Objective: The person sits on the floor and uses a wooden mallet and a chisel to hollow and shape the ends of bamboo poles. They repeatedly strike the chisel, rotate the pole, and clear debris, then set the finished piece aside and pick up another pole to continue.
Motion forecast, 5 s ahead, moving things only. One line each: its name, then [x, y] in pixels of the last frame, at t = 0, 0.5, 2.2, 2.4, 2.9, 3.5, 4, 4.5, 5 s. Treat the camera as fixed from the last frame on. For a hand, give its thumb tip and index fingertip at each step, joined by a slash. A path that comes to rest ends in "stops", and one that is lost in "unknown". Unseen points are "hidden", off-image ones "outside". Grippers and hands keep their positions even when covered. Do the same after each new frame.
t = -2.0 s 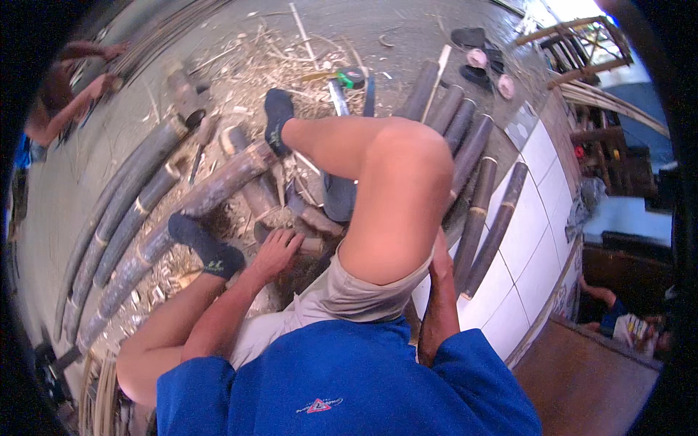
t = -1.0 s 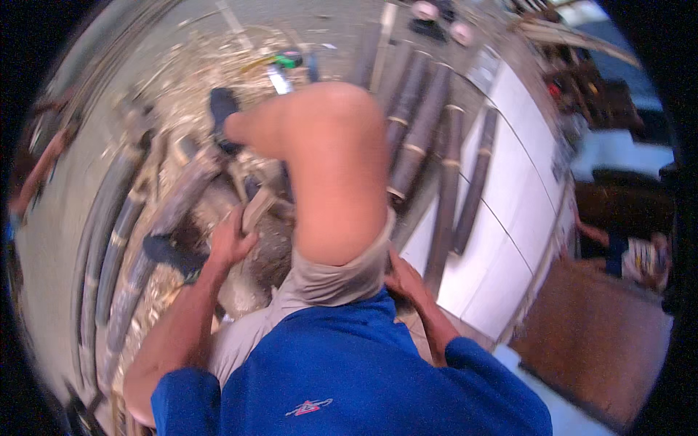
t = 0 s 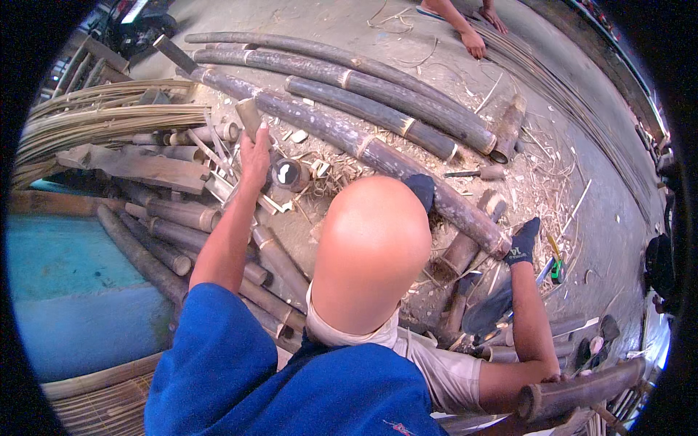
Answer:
wooden-handled chisel: [253, 126] [252, 142] [526, 280] [525, 277] [525, 277] [526, 273] [525, 270] stops
short thick bamboo mallet: [583, 390] [601, 357] [572, 334] [571, 329] [575, 333] [572, 331] [578, 358] [581, 373] [589, 376]
left hand: [265, 125]/[264, 129] [259, 141]/[253, 141] [524, 293]/[527, 274] [524, 290]/[527, 272] [522, 290]/[529, 270] [525, 285]/[526, 268] stops
right hand: [569, 411]/[573, 387] [548, 367]/[557, 352] [518, 358]/[543, 355] [520, 355]/[544, 352] [525, 358]/[548, 354] [547, 355]/[554, 350] [558, 377]/[556, 370] [566, 383]/[562, 370] [571, 377]/[562, 373]

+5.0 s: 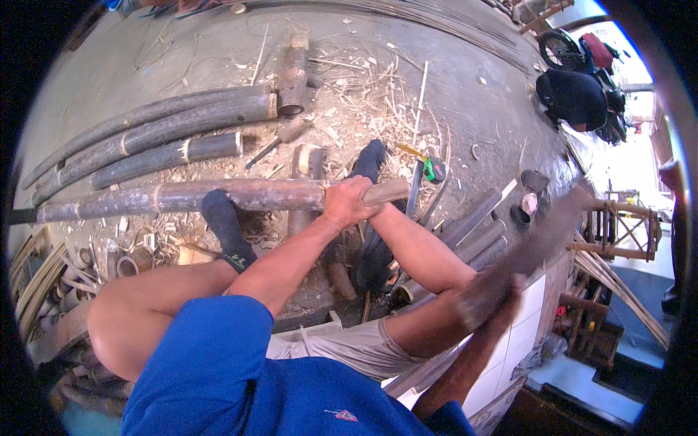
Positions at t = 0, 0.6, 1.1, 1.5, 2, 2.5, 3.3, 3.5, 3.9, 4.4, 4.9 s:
wooden-handled chisel: [370, 194] [371, 196] [264, 134] [247, 176] [251, 174] [258, 178] [261, 177] stops
short thick bamboo mallet: [523, 257] [470, 229] [426, 212] [357, 205] [350, 207] [293, 83] [217, 176] [66, 88] [144, 126] [156, 128] [180, 128]
left hand: [378, 206]/[367, 192] [379, 202]/[366, 191] [292, 136]/[285, 130] [255, 162]/[258, 167] [262, 162]/[265, 168] [275, 170]/[272, 170] [270, 164]/[269, 164] [278, 172]/[277, 172] [282, 172]/[280, 169] stops
right hand: [497, 273]/[488, 267] [445, 272]/[444, 264] [385, 269]/[393, 251] [339, 280]/[366, 243] [337, 281]/[370, 238] [299, 202]/[359, 88] [265, 203]/[238, 140] [127, 132]/[98, 65] [222, 151]/[185, 78] [234, 154]/[198, 88] [256, 157]/[214, 90]

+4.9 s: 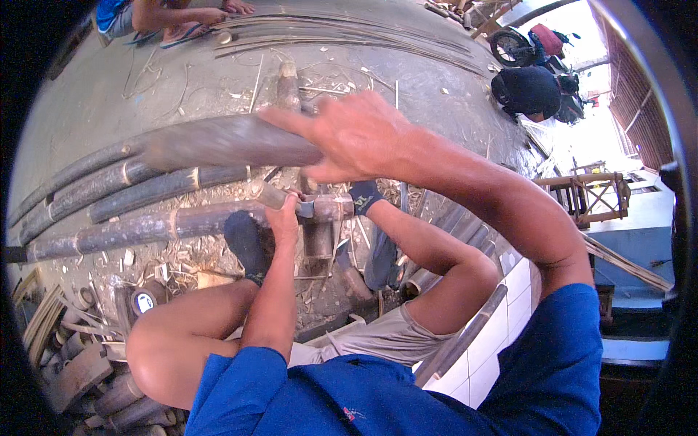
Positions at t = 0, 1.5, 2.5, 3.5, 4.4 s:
wooden-handled chisel: [278, 201] [399, 196] [196, 106] [113, 293] [391, 229]
short thick bamboo mallet: [238, 143] [432, 203] [429, 242] [452, 218] [512, 225]
left hand: [294, 194]/[291, 191] [423, 228]/[413, 185] [227, 164]/[218, 113] [114, 279]/[117, 286] [396, 236]/[395, 217]
right hand: [311, 169]/[273, 110] [393, 258]/[422, 225] [447, 254]/[399, 247] [468, 245]/[451, 229] [457, 276]/[460, 254]

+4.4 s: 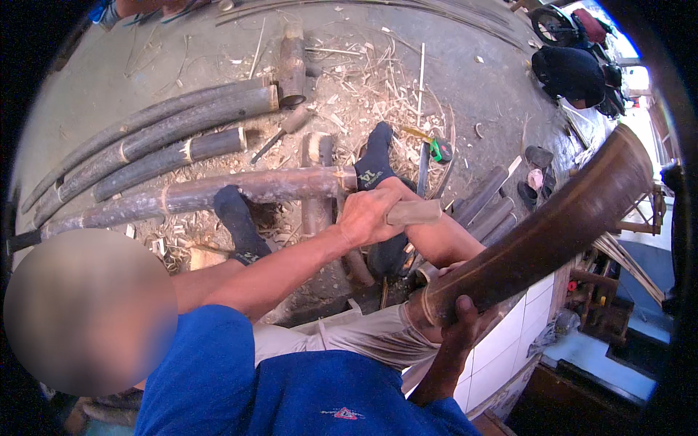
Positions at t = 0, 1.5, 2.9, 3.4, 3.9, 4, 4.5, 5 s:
wooden-handled chisel: [397, 214] [385, 174] [371, 178] [260, 156] [274, 160] [272, 168] [269, 166] hidden
short thick bamboo mallet: [542, 234] [493, 219] [425, 226] [406, 186] [280, 93] [270, 148] [166, 119] [245, 165]
left hand: [403, 222]/[402, 199] [395, 186]/[381, 173] [375, 186]/[368, 172] [269, 141]/[269, 144] [292, 154]/[288, 152] [291, 152]/[286, 150] [285, 157]/[279, 152] [283, 156]/[276, 148]
right hand: [460, 291]/[472, 257] [472, 232]/[470, 211] [414, 266]/[435, 234] [385, 247]/[412, 206] [346, 215]/[368, 124] [342, 199]/[325, 114] [269, 183]/[231, 91] [296, 187]/[257, 125]

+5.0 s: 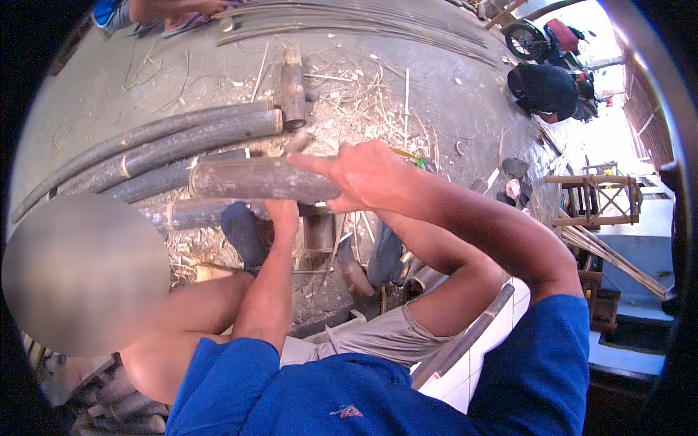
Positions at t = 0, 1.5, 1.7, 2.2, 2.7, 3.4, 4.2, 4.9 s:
wooden-handled chisel: hidden [375, 195] [376, 195] [372, 197] [287, 141] [291, 166] [102, 309] [64, 201]
short thick bamboo mallet: [273, 180] [420, 217] [467, 217] [430, 215] [405, 212] [312, 147] [412, 227] [439, 198]
left hand: [289, 176]/[280, 169] [384, 201]/[376, 189] [381, 203]/[374, 191] [375, 203]/[370, 191] [306, 146]/[292, 141] [305, 158]/[299, 149] [97, 285]/[103, 289] [72, 194]/[80, 195]
right hand: [320, 201]/[285, 144] [423, 251]/[433, 234] [431, 246]/[435, 236] [421, 243]/[428, 228] [403, 240]/[409, 218] [360, 215]/[373, 157] [418, 254]/[407, 244] [414, 265]/[415, 227]

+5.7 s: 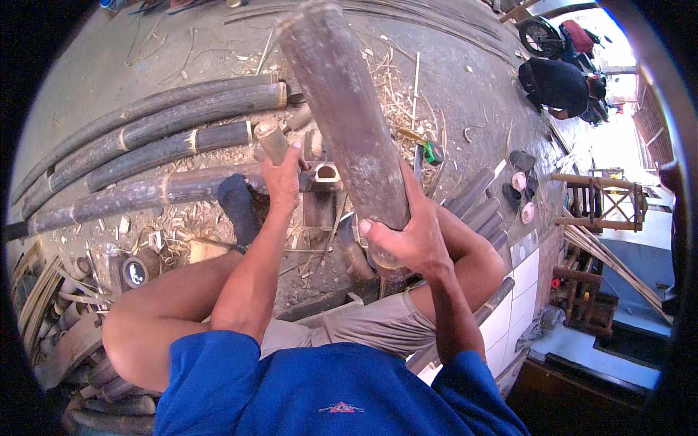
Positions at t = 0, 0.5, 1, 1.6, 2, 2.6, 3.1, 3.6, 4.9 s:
wooden-handled chisel: [280, 150] [284, 161] [278, 163] [279, 180] [287, 159] [394, 173] [385, 171] [384, 172] [289, 122]
short thick bamboo mallet: [349, 131] [242, 109] [220, 109] [271, 135] [468, 180] [476, 173] [504, 183] [451, 189] [411, 201]
left hand: [296, 144]/[295, 149] [301, 158]/[298, 153] [291, 156]/[295, 161] [292, 163]/[289, 159] [301, 151]/[299, 156] [403, 181]/[392, 160] [397, 181]/[385, 166] [392, 184]/[380, 172] [309, 130]/[298, 128]
right hand: [367, 221]/[395, 155] [330, 175]/[316, 98] [307, 164]/[274, 92] [336, 177]/[313, 109] [443, 243]/[467, 212] [444, 239]/[462, 213] [465, 233]/[491, 218] [456, 216]/[476, 195] [407, 233]/[421, 199]

